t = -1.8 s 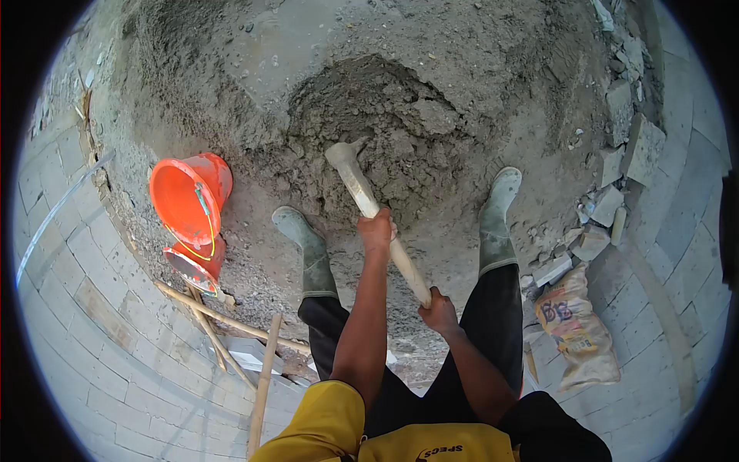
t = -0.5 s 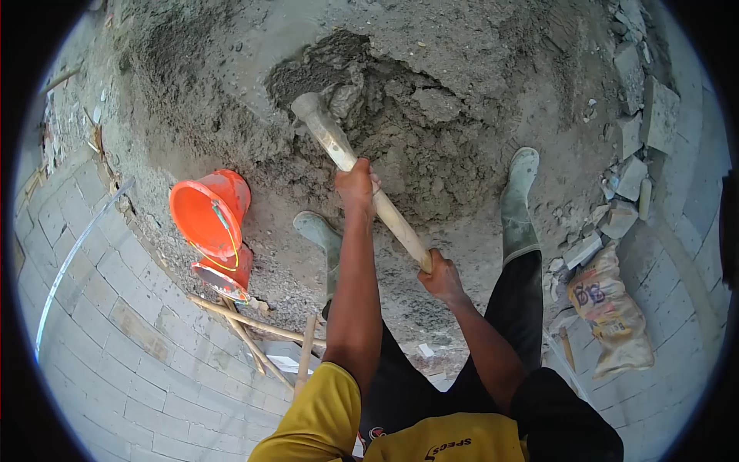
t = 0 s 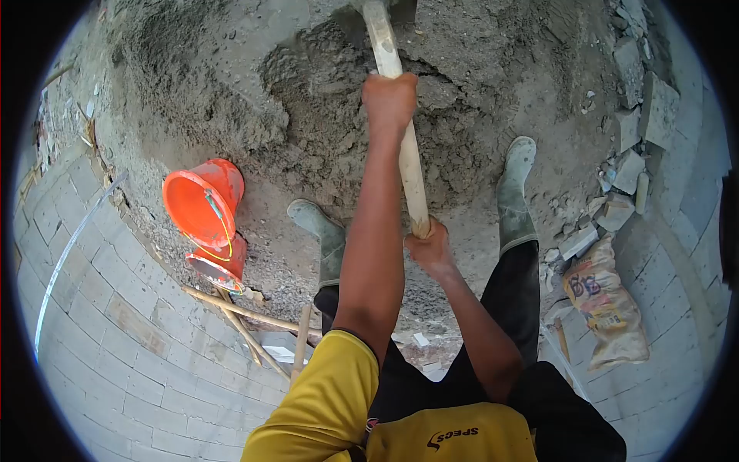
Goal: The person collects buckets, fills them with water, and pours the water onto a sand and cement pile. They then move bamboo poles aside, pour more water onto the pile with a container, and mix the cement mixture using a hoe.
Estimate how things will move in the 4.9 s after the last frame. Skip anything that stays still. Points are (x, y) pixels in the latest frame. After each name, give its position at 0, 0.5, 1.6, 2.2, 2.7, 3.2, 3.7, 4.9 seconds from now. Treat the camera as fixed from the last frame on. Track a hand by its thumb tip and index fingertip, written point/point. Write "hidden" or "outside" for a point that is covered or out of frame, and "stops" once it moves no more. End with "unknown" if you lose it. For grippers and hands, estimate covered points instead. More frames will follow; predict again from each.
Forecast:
wooden-handled hoe: (394, 87) (237, 95) (388, 129) (413, 139) (256, 5) (284, 168) (339, 139) (193, 116)
left hand: (405, 77)/(399, 83) (328, 70)/(325, 79) (411, 134)/(407, 142) (425, 133)/(410, 135) outside (331, 156)/(322, 154) (357, 135)/(356, 138) (190, 95)/(192, 100)
right hand: (408, 237)/(413, 229) (400, 203)/(410, 185) (406, 280)/(413, 267) (393, 272)/(394, 270) (364, 170)/(376, 155) (401, 264)/(411, 247) (421, 263)/(428, 250) (312, 187)/(320, 168)

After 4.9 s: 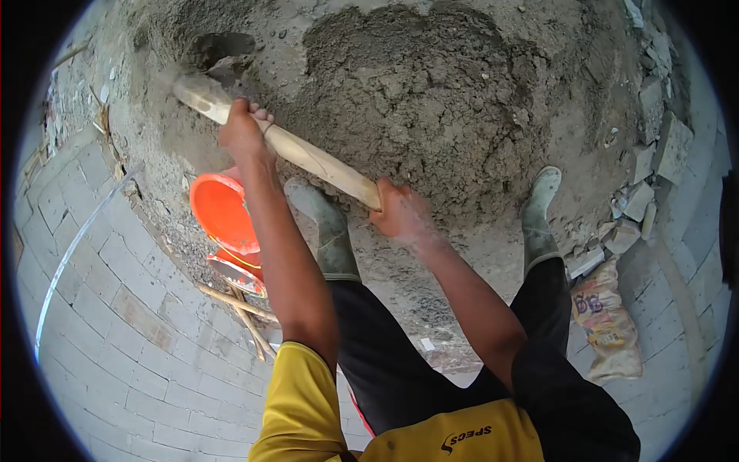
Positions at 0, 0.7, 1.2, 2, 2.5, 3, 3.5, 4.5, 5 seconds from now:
wooden-handled hoe: (252, 125) (254, 73) (319, 188) outside (448, 193) (478, 157) outside (295, 46) (372, 258)
left hand: (246, 99)/(249, 106) (253, 32)/(258, 39) (401, 185)/(385, 174) outside (521, 233)/(512, 224) (508, 160)/(487, 153) (571, 12)/(564, 24) (361, 17)/(353, 29) (445, 276)/(429, 263)
right hand: (378, 213)/(387, 196) (370, 171)/(379, 152) (441, 276)/(450, 257) (460, 170)/(472, 154) (447, 316)/(455, 306) (426, 277)/(424, 272) (455, 212)/(470, 190) (428, 210)/(432, 195) (482, 306)/(487, 299)

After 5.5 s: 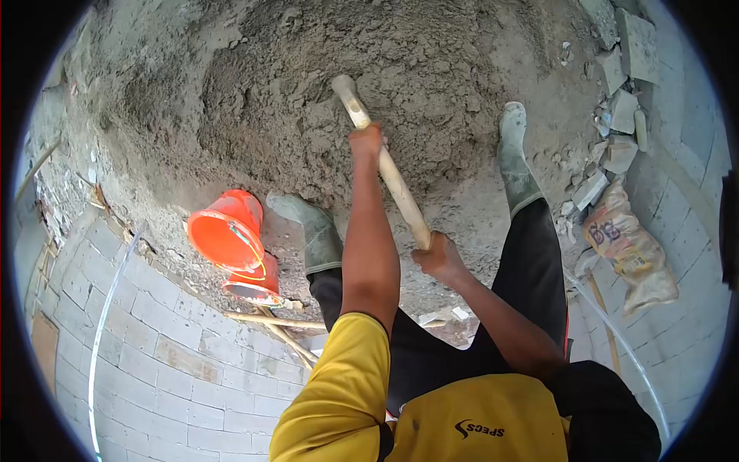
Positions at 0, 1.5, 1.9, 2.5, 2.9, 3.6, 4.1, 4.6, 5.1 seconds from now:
wooden-handled hoe: (371, 141) (329, 112) (341, 74) (337, 89) stops
left hand: (365, 117)/(361, 123) (376, 179)/(357, 189) (323, 131)/(309, 129) (627, 178)/(588, 195) unknown
right hand: (417, 252)/(422, 244) (586, 256)/(604, 221) (595, 249)/(606, 209) unknown

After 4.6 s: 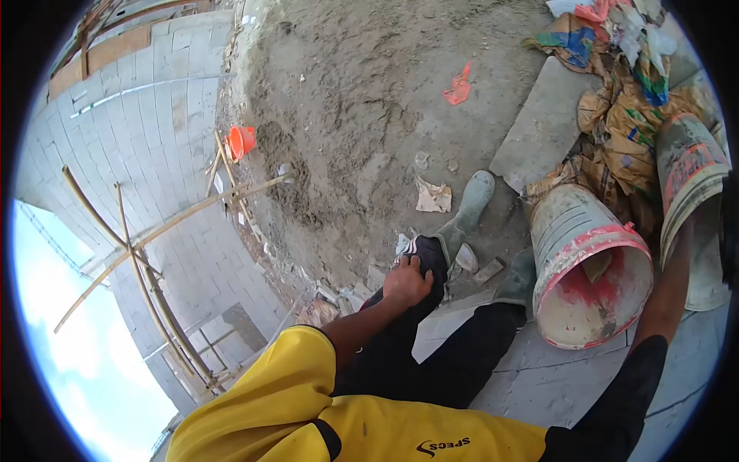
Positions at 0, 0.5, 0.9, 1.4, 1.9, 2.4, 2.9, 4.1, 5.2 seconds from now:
clear plastic container: hidden hidden (308, 153) (630, 86) (711, 237) (711, 250) (711, 268) hidden (707, 273)
left hand: (427, 273)/(411, 263) (426, 278)/(413, 268) (418, 273)/(408, 266) (427, 267)/(413, 259) (437, 262)/(422, 250) (431, 268)/(418, 258) (428, 270)/(415, 261) (434, 268)/(421, 260) (425, 268)/(413, 261)

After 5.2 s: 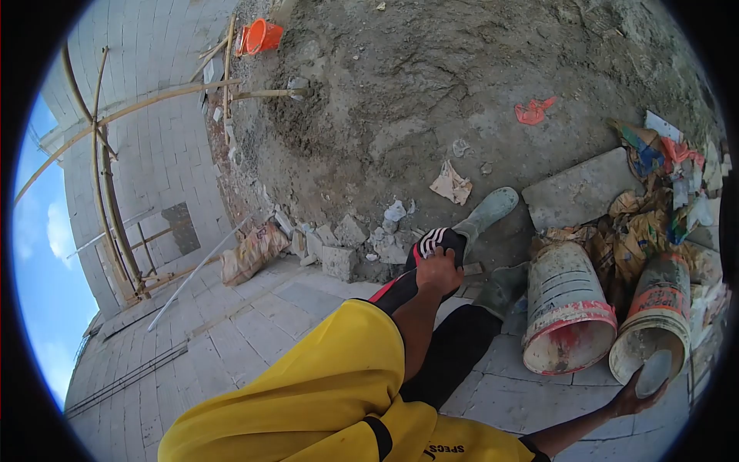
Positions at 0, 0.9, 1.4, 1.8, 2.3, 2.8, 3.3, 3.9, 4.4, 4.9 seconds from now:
clear plastic container: (654, 373) (684, 276) (668, 368) (665, 375) (659, 386) (407, 54) (676, 348) (648, 308) (655, 330) (641, 309)
right hand: (652, 369)/(666, 383) (671, 271)/(696, 274) (654, 369)/(667, 371) (645, 314)/(659, 316) (655, 377)/(663, 395) (407, 81)/(421, 34) (668, 345)/(680, 347) (645, 294)/(655, 303) (653, 315)/(658, 327) (627, 320)/(659, 308)

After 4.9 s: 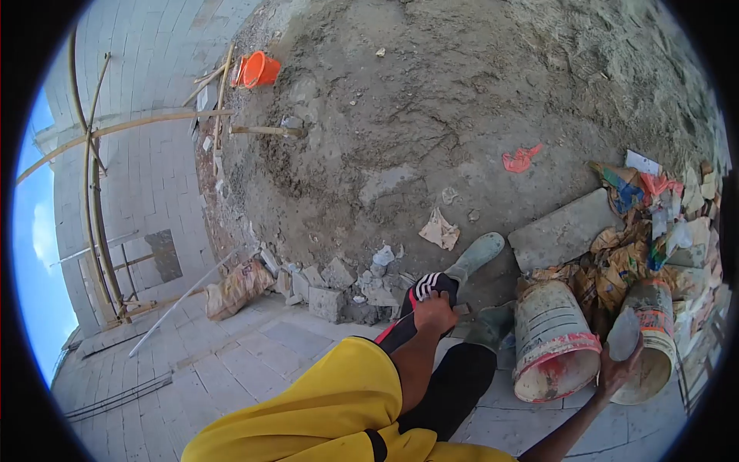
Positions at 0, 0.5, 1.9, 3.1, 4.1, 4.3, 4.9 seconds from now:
clear plastic container: (624, 335) (362, 99) hidden (312, 169) hidden hidden (502, 293)
left hand: (454, 307)/(441, 298) (450, 309)/(438, 302) (464, 315)/(453, 303) (456, 308)/(444, 301) (468, 308)/(453, 297) (469, 314)/(455, 303) (456, 317)/(444, 306)
right hand: (610, 346)/(640, 331) (346, 108)/(375, 82) (628, 327)/(639, 335) (318, 191)/(326, 150) (613, 357)/(629, 362) (622, 358)/(636, 366) (511, 313)/(518, 279)

